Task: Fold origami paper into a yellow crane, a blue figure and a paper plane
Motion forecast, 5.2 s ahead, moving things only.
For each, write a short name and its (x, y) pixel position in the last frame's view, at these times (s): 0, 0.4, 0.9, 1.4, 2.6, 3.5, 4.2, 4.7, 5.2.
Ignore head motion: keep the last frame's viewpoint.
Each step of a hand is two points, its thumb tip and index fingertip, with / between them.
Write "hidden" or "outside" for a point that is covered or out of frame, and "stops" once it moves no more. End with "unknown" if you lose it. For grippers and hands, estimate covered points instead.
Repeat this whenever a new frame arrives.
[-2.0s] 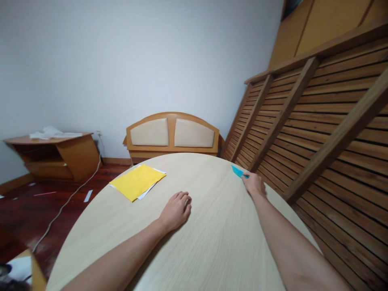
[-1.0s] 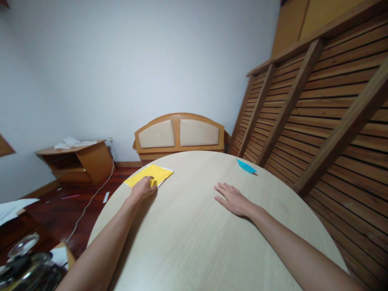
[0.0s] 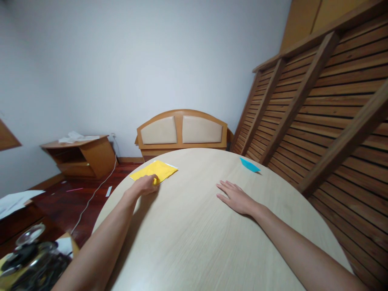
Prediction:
yellow origami paper: (155, 171) (154, 169) (189, 182) (209, 200) (214, 202) (209, 196) (208, 191) (208, 190) (209, 186)
left hand: (155, 187)/(156, 180) (155, 177)/(154, 180) (196, 197)/(196, 202) (222, 220)/(217, 223) (199, 195)/(197, 185) (204, 202)/(204, 190) (206, 210)/(205, 195) (205, 205)/(206, 196) (192, 194)/(196, 195)

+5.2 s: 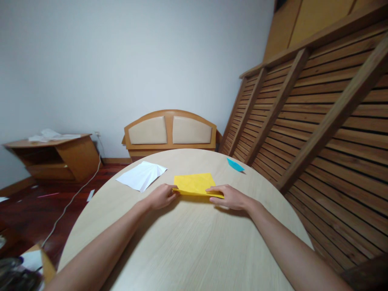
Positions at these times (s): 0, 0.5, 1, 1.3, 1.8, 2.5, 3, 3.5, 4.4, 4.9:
yellow origami paper: (195, 186) (196, 185) (196, 187) (196, 189) (201, 191) (201, 198) (194, 193) (193, 192) (195, 192) (197, 188)
left hand: (179, 194)/(183, 195) (180, 185)/(179, 189) (177, 186)/(175, 179) (179, 189)/(175, 177) (190, 201)/(193, 190) (201, 211)/(201, 198) (192, 200)/(191, 201) (190, 201)/(191, 197) (196, 216)/(195, 205) (190, 203)/(192, 205)
right hand: (211, 200)/(205, 192) (213, 187)/(209, 177) (213, 187)/(210, 177) (211, 188)/(209, 175) (196, 199)/(193, 189) (202, 195)/(202, 185) (197, 209)/(194, 194) (203, 212)/(198, 196) (206, 207)/(202, 203) (205, 207)/(200, 199)

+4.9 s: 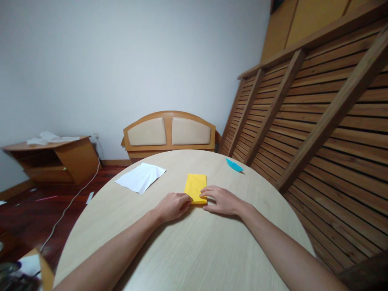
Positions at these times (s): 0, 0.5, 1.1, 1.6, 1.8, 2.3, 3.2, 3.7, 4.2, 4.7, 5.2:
yellow origami paper: (196, 189) (198, 187) (198, 189) (201, 187) (201, 186) (199, 188) (198, 189) (198, 194) (198, 189) (194, 199) (193, 199)
left hand: (189, 204)/(191, 205) (190, 199)/(186, 204) (186, 196)/(183, 200) (188, 200)/(195, 193) (190, 202)/(196, 194) (191, 200)/(192, 202) (189, 197)/(190, 200) (190, 194)/(192, 196) (189, 184)/(189, 186) (187, 185)/(188, 187) (187, 185)/(185, 187)
right hand: (204, 208)/(199, 199) (202, 198)/(200, 197) (203, 195)/(197, 187) (195, 212)/(188, 200) (199, 212)/(191, 198) (206, 206)/(201, 200) (199, 195)/(198, 196) (202, 190)/(202, 191) (206, 184)/(212, 166) (203, 189)/(203, 179) (205, 191)/(202, 188)

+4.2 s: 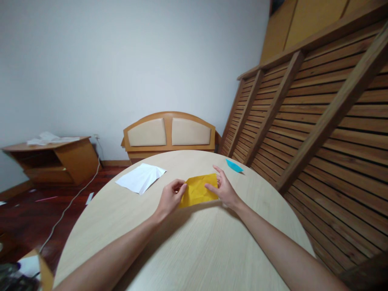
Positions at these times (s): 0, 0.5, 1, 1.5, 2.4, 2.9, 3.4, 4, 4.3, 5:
yellow origami paper: (198, 190) (194, 200) (192, 200) (190, 204) (195, 216) (192, 210) (188, 204) (187, 208) (187, 209) (195, 197)
left hand: (188, 185)/(188, 187) (187, 186)/(188, 188) (187, 186)/(185, 188) (187, 186)/(185, 189) (195, 195)/(192, 196) (193, 191)/(187, 193) (188, 190)/(182, 191) (185, 193)/(182, 194) (183, 191)/(184, 190) (191, 204)/(192, 201)
right hand: (206, 185)/(212, 167) (203, 190)/(203, 180) (205, 192)/(201, 189) (210, 197)/(200, 195) (196, 198)/(193, 198) (199, 195)/(196, 198) (203, 191)/(202, 194) (200, 207)/(196, 200) (198, 214)/(193, 205) (201, 204)/(199, 198)

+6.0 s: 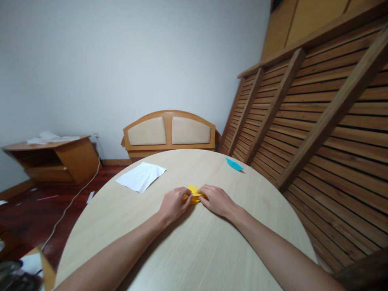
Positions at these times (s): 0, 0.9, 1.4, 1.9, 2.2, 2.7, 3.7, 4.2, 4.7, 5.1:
left hand: (192, 196)/(192, 198) (188, 196)/(191, 189) (182, 193)/(189, 192) (181, 179)/(185, 182) (186, 183)/(188, 186) (189, 187)/(187, 193) (188, 183)/(185, 186) (190, 186)/(185, 188) (185, 190)/(183, 189) (191, 199)/(195, 192)
right hand: (200, 197)/(197, 196) (204, 189)/(199, 189) (203, 188)/(197, 185) (206, 188)/(200, 186) (204, 189)/(198, 189) (203, 190)/(198, 190) (206, 185)/(201, 179) (202, 183)/(201, 179) (197, 199)/(193, 191) (195, 213)/(189, 196)

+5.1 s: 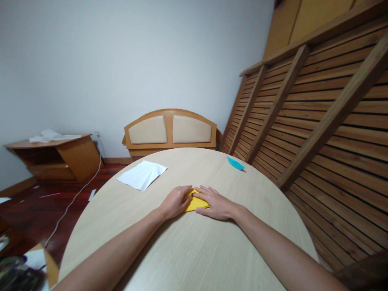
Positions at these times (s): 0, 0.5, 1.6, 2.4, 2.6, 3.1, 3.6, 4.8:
yellow origami paper: (195, 200) (197, 197) (196, 196) (195, 194) (195, 192) (195, 197) stops
left hand: (192, 197)/(196, 191) (192, 201)/(196, 191) (192, 203)/(194, 197) (190, 197)/(192, 197) (195, 199)/(196, 201) (193, 203)/(194, 198) (193, 211)/(196, 195) (194, 216)/(200, 198)
right hand: (196, 212)/(191, 194) (200, 207)/(196, 197) (203, 200)/(201, 202) (202, 200)/(197, 199) (200, 203)/(195, 199) (204, 204)/(197, 201) (209, 201)/(202, 195) (209, 200)/(202, 200)

